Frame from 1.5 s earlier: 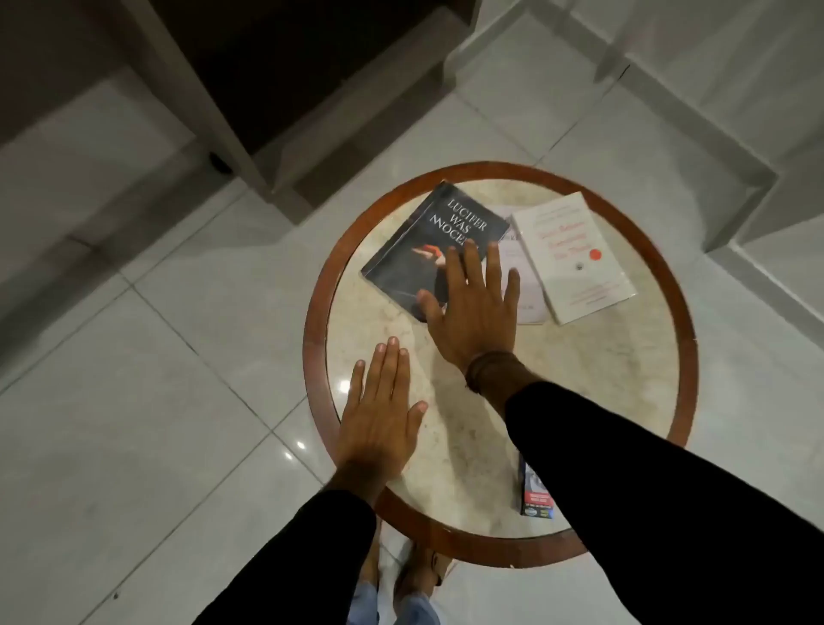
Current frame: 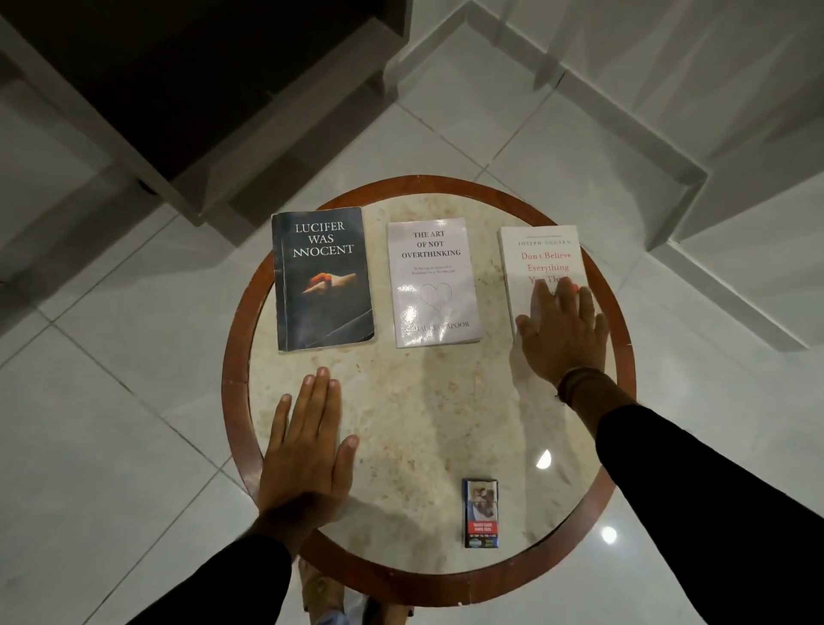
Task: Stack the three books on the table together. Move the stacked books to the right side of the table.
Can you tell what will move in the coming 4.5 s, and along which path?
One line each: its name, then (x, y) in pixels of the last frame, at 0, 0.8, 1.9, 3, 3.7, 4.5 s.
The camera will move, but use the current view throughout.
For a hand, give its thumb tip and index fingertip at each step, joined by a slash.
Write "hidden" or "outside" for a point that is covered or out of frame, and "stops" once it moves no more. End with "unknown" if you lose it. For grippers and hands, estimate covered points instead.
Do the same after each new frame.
black book 'Lucifer Was Innocent': (323, 278) (323, 278) (323, 278) (323, 278) (312, 276) (315, 256)
lilac book 'The Art of Not Overthinking': (433, 282) (418, 277) (325, 274) hidden hidden (324, 277)
white book 'Don't Believe Everything You Think': (547, 282) (540, 282) (548, 283) (313, 268) (317, 272) (316, 293)
left hand: (350, 429)/(332, 385) (349, 429)/(331, 386) (347, 434)/(329, 384) (351, 435)/(330, 384) (290, 275)/(274, 280) (280, 301)/(267, 271)
right hand: (520, 315)/(545, 287) (450, 288)/(458, 283) (543, 309)/(600, 301) (349, 287)/(357, 277) (332, 271)/(364, 269) (347, 299)/(353, 274)

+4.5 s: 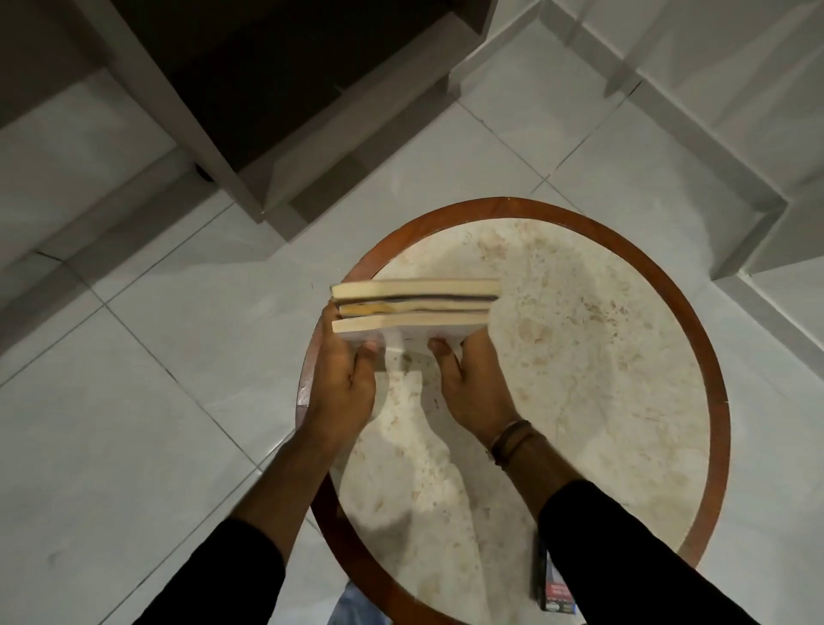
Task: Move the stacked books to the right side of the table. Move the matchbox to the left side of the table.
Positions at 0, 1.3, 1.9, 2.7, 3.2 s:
black book 'Lucifer Was Innocent': (415, 290) (645, 393) (651, 390) stops
white book 'Don't Believe Everything You Think': (411, 329) (656, 403) stops
small matchbox with red label: (559, 581) (559, 581) (559, 581) (540, 549) (430, 351)
left hand: (371, 333)/(358, 298) (622, 425)/(606, 388) (556, 463)/(512, 409) (389, 441)/(365, 389) (393, 449)/(369, 397)
right hand: (439, 334)/(444, 306) (671, 427)/(685, 410) (686, 507)/(714, 504) (501, 571)/(542, 543) (406, 367)/(442, 343)

